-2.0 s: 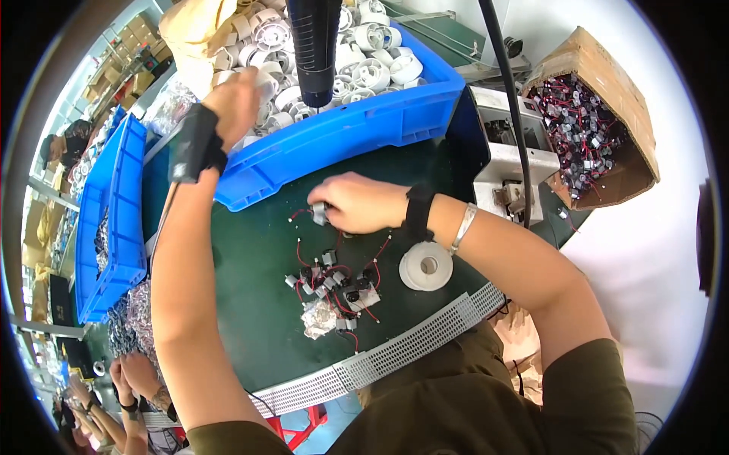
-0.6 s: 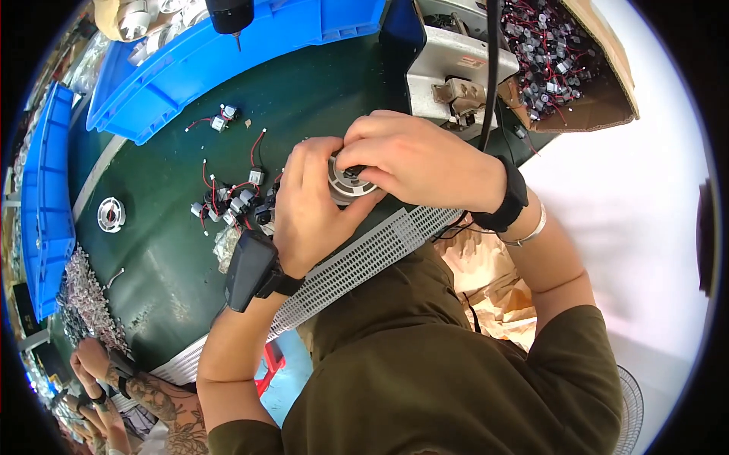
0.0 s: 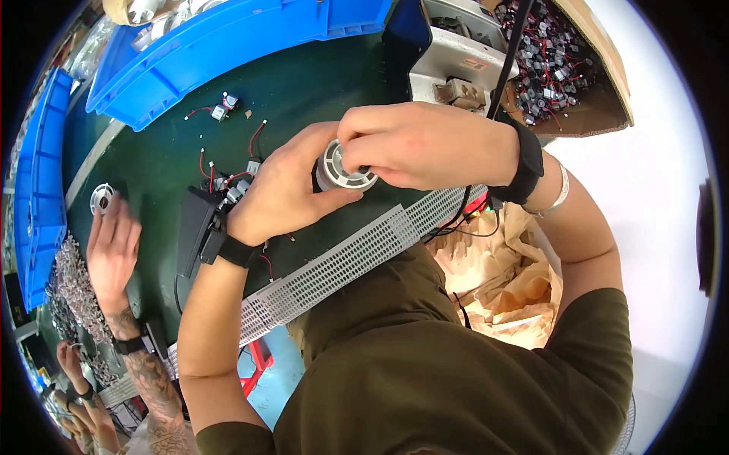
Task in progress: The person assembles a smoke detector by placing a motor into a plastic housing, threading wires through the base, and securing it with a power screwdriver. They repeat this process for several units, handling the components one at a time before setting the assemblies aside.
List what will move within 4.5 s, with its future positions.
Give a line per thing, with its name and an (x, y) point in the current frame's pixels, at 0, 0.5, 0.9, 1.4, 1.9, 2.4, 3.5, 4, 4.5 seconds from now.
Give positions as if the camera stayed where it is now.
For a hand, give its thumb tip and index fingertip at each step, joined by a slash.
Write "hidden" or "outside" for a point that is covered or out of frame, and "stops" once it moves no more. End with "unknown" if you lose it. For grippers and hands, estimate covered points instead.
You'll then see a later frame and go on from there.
black power screwdriver: hidden hidden hidden outside (479, 38) (501, 79) (541, 86) (436, 80) (439, 84)
small motor with red wires: (352, 166) (352, 158) (351, 152) (355, 151) (352, 153) (337, 163) (334, 163) (348, 159) (350, 158)
left hand: (350, 190)/(348, 129) (349, 194)/(352, 131) (353, 198)/(340, 129) (352, 144)/(347, 135) (346, 144)/(332, 152) (332, 186)/(319, 155) (331, 192)/(336, 160) (352, 188)/(348, 160) (356, 188)/(351, 160)
right hand: (377, 173)/(359, 165) (374, 180)/(363, 175) (382, 128)/(364, 114) unknown

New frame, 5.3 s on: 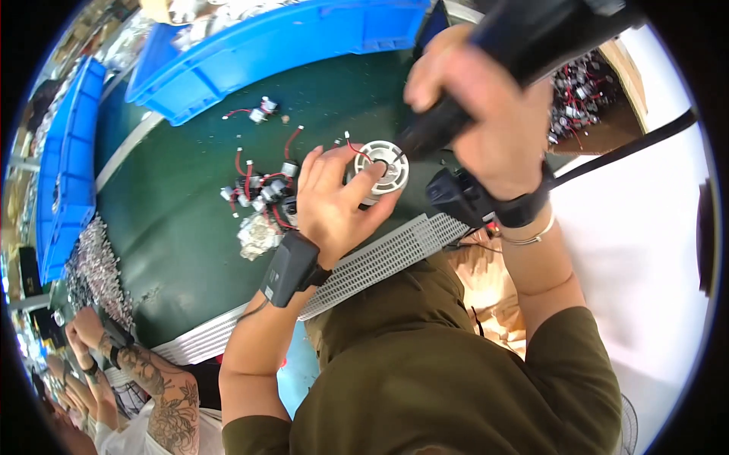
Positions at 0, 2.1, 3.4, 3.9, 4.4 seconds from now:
black power screwdriver: (507, 57) hidden outside (536, 105) (529, 107)
small motor with red wires: (257, 115) (392, 160) (386, 167) (373, 169) (372, 169)
left hand: (385, 190)/(380, 168) (375, 192)/(368, 137) (379, 194)/(379, 168) (364, 196)/(364, 167) (363, 195)/(366, 168)
right hand: (431, 72)/(430, 87) (400, 166)/(391, 144) unknown

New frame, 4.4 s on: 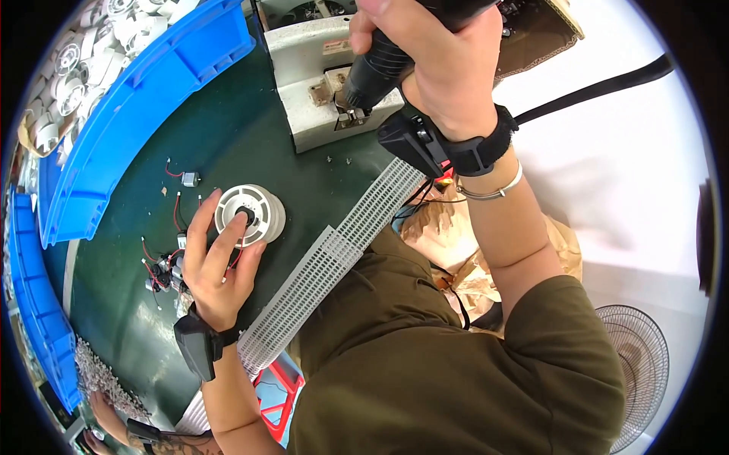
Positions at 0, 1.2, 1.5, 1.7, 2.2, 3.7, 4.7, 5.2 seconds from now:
black power screwdriver: (387, 55) (274, 97) (288, 94) (269, 109) (247, 67) hidden hidden hidden
round white plastic housing: (245, 215) (263, 201) (265, 200) (264, 201) (267, 206) (89, 321) stops
small motor with red wires: (245, 215) (251, 209) (254, 209) (252, 208) (254, 214) (86, 341) hidden hidden
left hand: (255, 239)/(240, 216) (273, 230)/(252, 212) (274, 230)/(254, 212) (274, 229)/(254, 211) (274, 232)/(255, 217) (230, 319)/(206, 310) (264, 337)/(229, 321) (257, 336)/(224, 323)
right hand: (351, 6)/outside (108, 122)/(94, 53) (130, 128)/(128, 30) (118, 175)/(98, 145) (123, 206)/(107, 155) (430, 266)/(428, 268) (369, 190)/(366, 192) (388, 208)/(385, 209)

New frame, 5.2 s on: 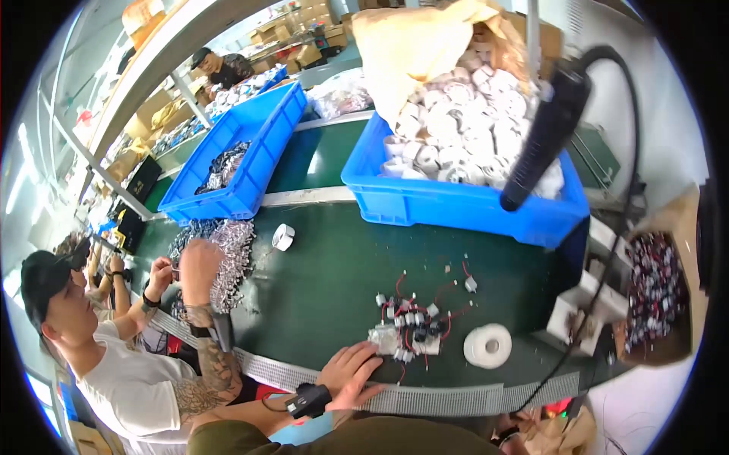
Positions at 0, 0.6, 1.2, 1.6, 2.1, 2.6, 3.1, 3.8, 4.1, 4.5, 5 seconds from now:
black power screwdriver: (549, 134) (549, 134) (549, 134) (549, 134) (549, 134) (549, 134) (549, 134) (619, 302) (612, 302) (608, 301) (616, 323)
round white plastic housing: hidden hidden (430, 118) (422, 136) (487, 339) (490, 340) (495, 341) (486, 330) (480, 336) (481, 335) (489, 336)
small motor with red wires: (470, 284) (468, 279) (459, 315) (489, 318) (517, 315) (490, 336) (490, 337) (478, 325) (470, 332) (470, 331) (481, 332)
left hand: (380, 387)/(379, 361) (371, 367)/(371, 346) (427, 131)/(427, 114) (420, 133)/(408, 121) (478, 329)/(482, 309) (488, 356)/(499, 313) (485, 358)/(501, 328) (470, 347)/(486, 328) (463, 352)/(479, 333) (464, 352)/(481, 333) (477, 354)/(487, 336)
right hand: (503, 394)/(501, 393) (463, 309)/(471, 299) (455, 324)/(459, 309) (485, 335)/(489, 308) (517, 332)/(528, 307) (498, 343)/(502, 330) (562, 200)/(604, 160) (660, 294)/(656, 288) (656, 289)/(655, 281) (644, 291)/(646, 284) (633, 316)/(633, 273)

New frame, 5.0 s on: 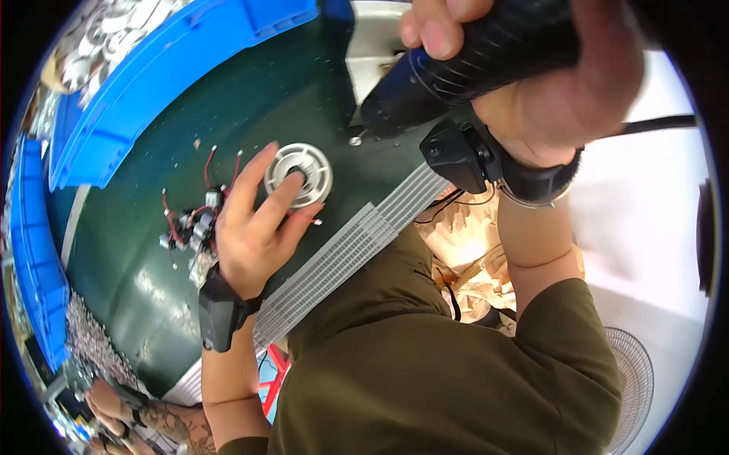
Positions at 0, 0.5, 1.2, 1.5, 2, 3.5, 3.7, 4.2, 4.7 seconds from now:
black power screwdriver: (478, 63) (414, 44) hidden hidden hidden (407, 46) (401, 49) (374, 64) (369, 89)
round white plastic housing: (298, 175) (301, 176) (300, 180) (304, 192) (304, 192) (296, 180) (299, 178) (303, 175) (306, 178)
left hand: (310, 203)/(296, 177) (316, 207)/(297, 179) (289, 176)/(270, 179) (298, 189)/(271, 191) (290, 189)/(270, 192) (308, 209)/(264, 167) (326, 227)/(295, 181) (315, 203)/(302, 177) (319, 201)/(303, 175)

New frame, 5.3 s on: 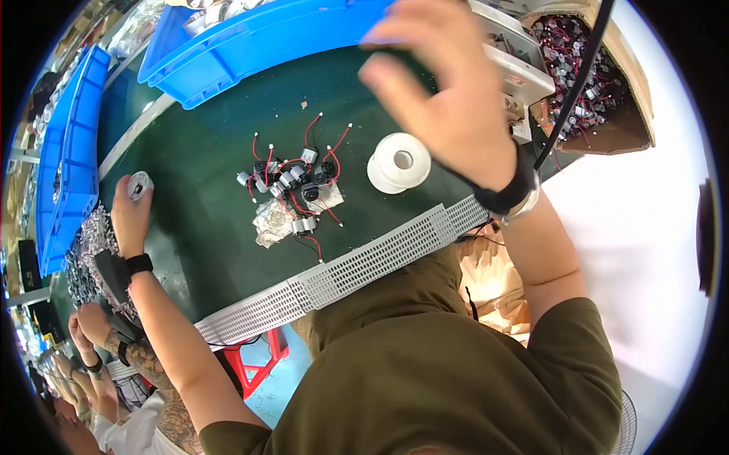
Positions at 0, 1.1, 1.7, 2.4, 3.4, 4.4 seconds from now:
black power screwdriver: hidden outside outside outside outside (543, 102)
round white plastic housing: hidden outside (405, 155) (406, 165) (410, 163) (389, 164)
small motor with red wires: hidden (332, 88) (442, 107) (430, 136) (407, 162) (388, 164)
left hand: (145, 185)/(124, 172) outside (408, 181)/(404, 129) (399, 197)/(402, 123) (398, 188)/(411, 163) (378, 188)/(394, 159)
right hand: (387, 69)/(393, 46) (342, 96)/(330, 82) (450, 123)/(445, 96) (441, 151)/(437, 125) unknown

